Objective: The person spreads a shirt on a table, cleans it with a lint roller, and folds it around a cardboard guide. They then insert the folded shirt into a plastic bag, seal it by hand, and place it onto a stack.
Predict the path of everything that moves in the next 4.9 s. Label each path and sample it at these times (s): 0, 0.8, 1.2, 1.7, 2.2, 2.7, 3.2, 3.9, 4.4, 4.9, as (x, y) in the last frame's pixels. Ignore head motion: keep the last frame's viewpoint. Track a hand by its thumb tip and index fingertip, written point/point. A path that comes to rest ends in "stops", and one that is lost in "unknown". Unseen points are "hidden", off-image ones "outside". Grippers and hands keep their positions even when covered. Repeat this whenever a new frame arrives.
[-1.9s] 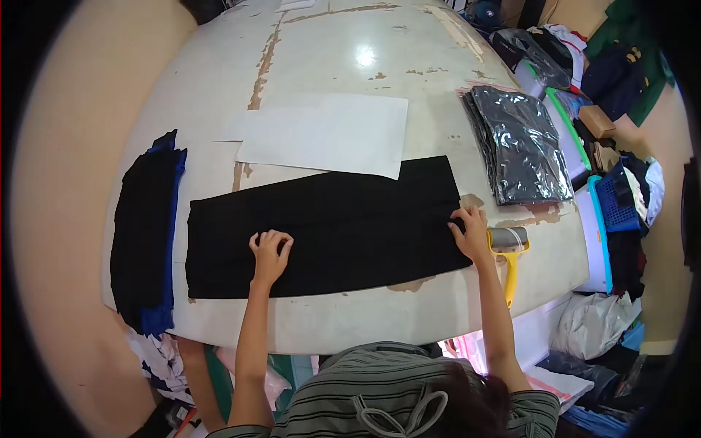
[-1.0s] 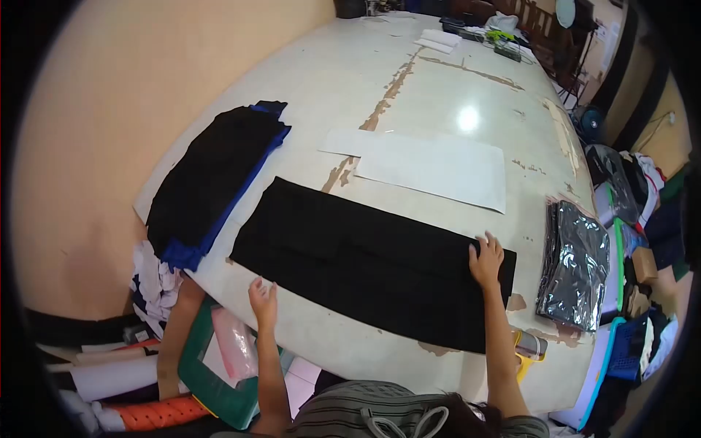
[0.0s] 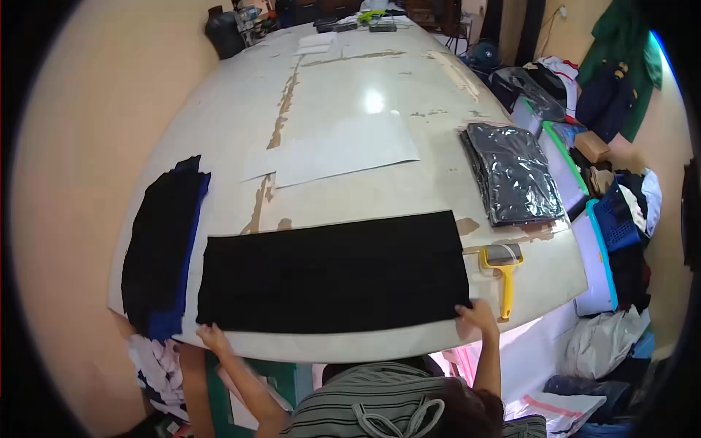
black T-shirt: (334, 276) (352, 279) (327, 283) (260, 289) (225, 286) (228, 280) (250, 279) (294, 287) (248, 286) (307, 267)
left hand: (214, 324)/(204, 324) (442, 229)/(443, 207) (425, 224)/(423, 213) (266, 339)/(272, 330) (201, 305)/(213, 300) (195, 239)/(207, 240) (213, 257)/(211, 256) (231, 305)/(219, 283) (194, 285)/(193, 274) (247, 218)/(235, 208)
right hand: (456, 308)/(465, 306) (460, 313)/(471, 317) (412, 312)/(421, 305) (239, 338)/(242, 330) (187, 324)/(191, 320) (196, 324)/(196, 314) (236, 334)/(227, 324) (379, 322)/(394, 296) (308, 314)/(311, 302) (360, 210)/(369, 205)

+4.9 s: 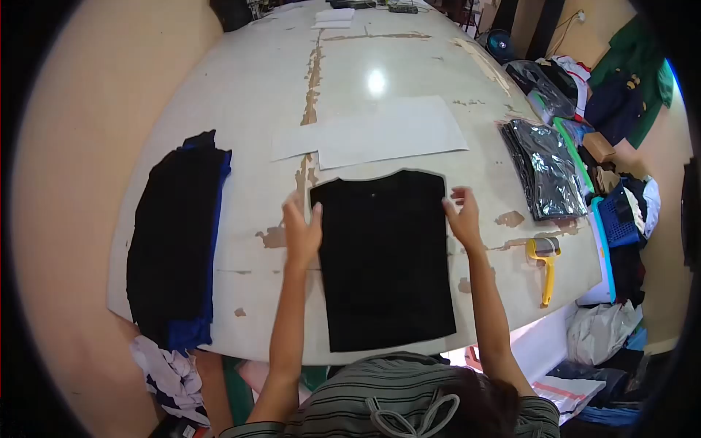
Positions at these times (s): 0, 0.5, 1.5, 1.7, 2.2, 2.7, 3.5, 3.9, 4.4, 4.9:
black T-shirt: (384, 263) (381, 237) (386, 236) stops
clear plastic zip bag with red strip: hidden hidden hidden hidden (550, 345) (545, 346) (544, 351) (550, 357) (588, 359) (448, 304)
left hand: (317, 208)/(296, 195) (373, 250)/(350, 226) (361, 269)/(349, 248) (357, 268)/(347, 248) (525, 363)/(526, 355) (507, 333)/(503, 330) (510, 340)/(507, 331) (514, 348)/(512, 338) (563, 336)/(562, 333) (366, 283)/(364, 281)
right hand: (444, 202)/(452, 197) (407, 232)/(414, 216) (420, 273)/(430, 255) (426, 313)/(431, 295) (526, 373)/(526, 373) (528, 379)/(527, 384) (526, 390)/(522, 392) (534, 395)/(535, 398) (577, 401)/(582, 400) (504, 308)/(511, 303)

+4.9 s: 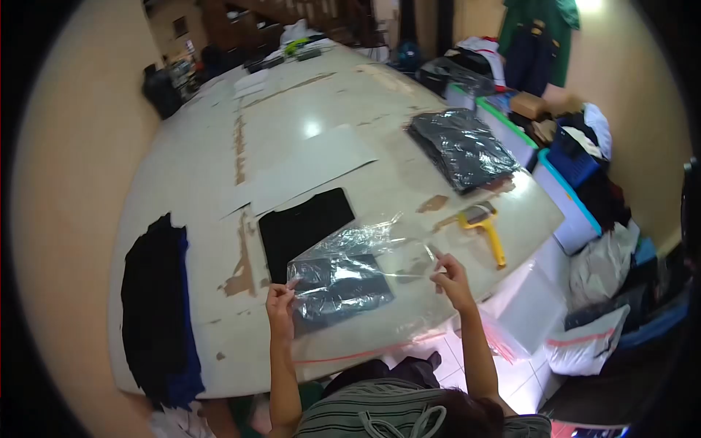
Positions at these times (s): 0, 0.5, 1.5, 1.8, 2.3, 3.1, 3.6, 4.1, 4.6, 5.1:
black T-shirt: (320, 254) (320, 254) (381, 249) (373, 247) (372, 249) (362, 254) (358, 244) (352, 245) (339, 265) (338, 261)
clear plastic zip bag with red strip: (367, 290) (313, 278) (287, 305) (253, 314) (258, 323) (263, 319) (257, 319) (262, 322) (251, 324) (268, 325)
left hand: (292, 293)/(290, 291) (272, 307)/(266, 302) (247, 330)/(249, 333) (272, 352)/(273, 352) (281, 356)/(290, 359) (315, 321)/(311, 308) (311, 325)/(304, 311) (322, 322)/(313, 323) (311, 319)/(310, 327) (355, 349)/(365, 352)
right hand: (433, 279)/(439, 272) (365, 266)/(375, 254) (439, 248)/(446, 246) (395, 287)/(388, 270) (372, 324)/(367, 318) (335, 314)/(331, 310) (298, 282)/(289, 262) (381, 309)/(370, 301) (335, 342)/(333, 335) (350, 315)/(344, 306)

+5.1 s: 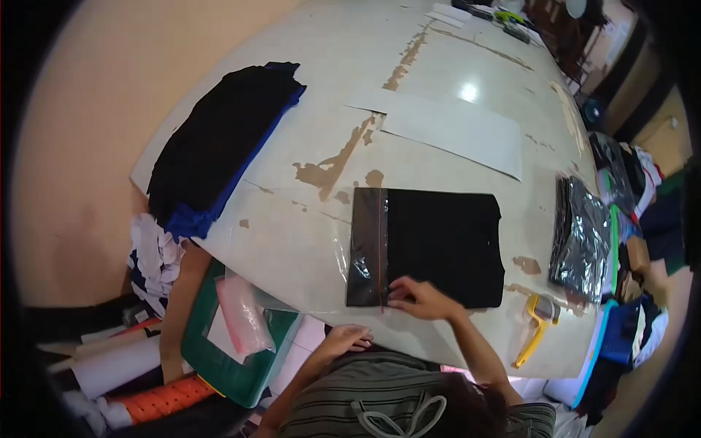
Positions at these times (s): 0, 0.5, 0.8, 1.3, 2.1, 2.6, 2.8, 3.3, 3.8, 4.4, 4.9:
black T-shirt: (427, 247) (422, 246) (445, 246) (430, 250) (413, 246) (448, 263) (439, 244) (438, 222) (418, 253) (412, 204) (410, 199)
clear plastic zip bag with red strip: (314, 245) (318, 254) (363, 231) (375, 187) (332, 223) (438, 209) (430, 194) (430, 194) (421, 218) (408, 207) (409, 205)
left hand: (364, 326)/(368, 331) (385, 308)/(391, 309) (407, 295)/(410, 302) (374, 257)/(373, 254) (386, 286)/(382, 272) (419, 268)/(416, 260) (415, 264)/(412, 260) (402, 262)/(403, 261) (376, 284)/(377, 286) (355, 274)/(360, 277) (349, 267)/(351, 275)
right hand: (393, 301)/(393, 287) (378, 183)/(380, 182) (432, 184)/(435, 186) (422, 270)/(419, 245) (384, 227)/(392, 194) (429, 258)/(436, 233) (418, 232)/(424, 209) (420, 202)/(430, 182) (374, 271)/(381, 245) (386, 214)/(397, 198) (395, 262)/(403, 250)

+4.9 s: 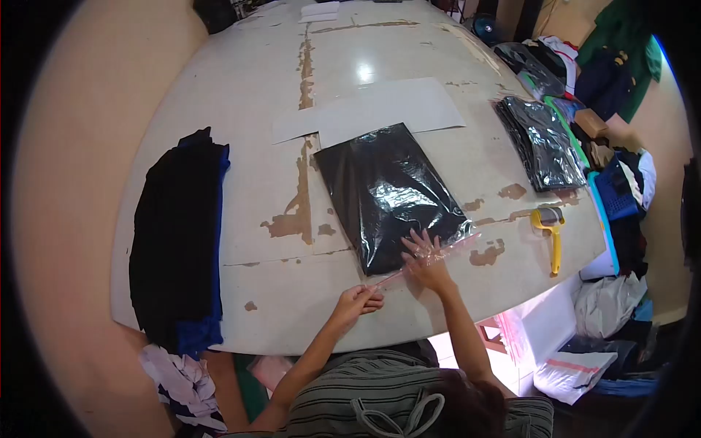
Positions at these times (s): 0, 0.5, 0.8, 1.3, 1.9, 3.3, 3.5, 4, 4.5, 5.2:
black T-shirt: (389, 197) (396, 199) (395, 209) (399, 229) (399, 236) (407, 229) (396, 240) (398, 231) (429, 232) (413, 229)
clear plastic zip bag with red strip: (392, 203) (399, 205) (396, 215) (397, 236) (398, 243) (405, 227) (396, 236) (397, 227) (430, 236) (415, 232)
left hand: (373, 287)/(378, 293) (369, 287)/(373, 292) (365, 304)/(369, 303) (430, 315)/(431, 316) (390, 306)/(389, 309) (292, 241)/(277, 237) (330, 243)/(315, 241) (347, 194)/(345, 202) (358, 275)/(360, 266) (357, 262)/(356, 259)
right hand: (408, 259)/(409, 244) (478, 233)/(477, 240) (466, 266)/(465, 273) (436, 312)/(434, 316) (437, 321)/(441, 325) (427, 328)/(424, 316) (432, 267)/(430, 255) (426, 175)/(424, 177) (498, 243)/(492, 238) (470, 231)/(466, 225)

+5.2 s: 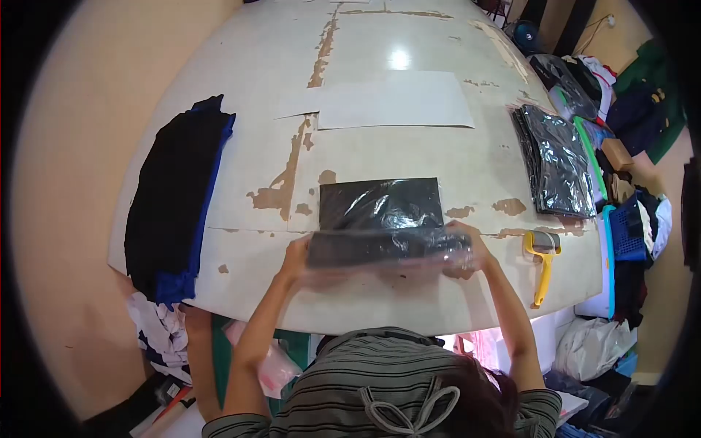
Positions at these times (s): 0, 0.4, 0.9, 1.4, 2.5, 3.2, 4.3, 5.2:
black T-shirt: (386, 224) (383, 228) (394, 284) (394, 285) (394, 279) (393, 290) (388, 290) (397, 290)
clear plastic zip bag with red strip: (387, 228) (383, 225) (394, 281) (394, 282) (394, 276) (393, 288) (387, 286) (396, 287)
left hand: (322, 247)/(323, 244) (319, 249)/(317, 258) (327, 306)/(325, 309) (325, 297)/(315, 294) (385, 261)/(370, 235) (381, 274)/(365, 247) (333, 240)/(330, 245) (335, 239)/(332, 243)
right hand: (447, 239)/(445, 232) (450, 234)/(452, 237) (461, 294)/(464, 298) (463, 288)/(467, 286) (410, 261)/(420, 239) (412, 276)/(423, 253) (350, 246)/(356, 243) (452, 253)/(457, 255)

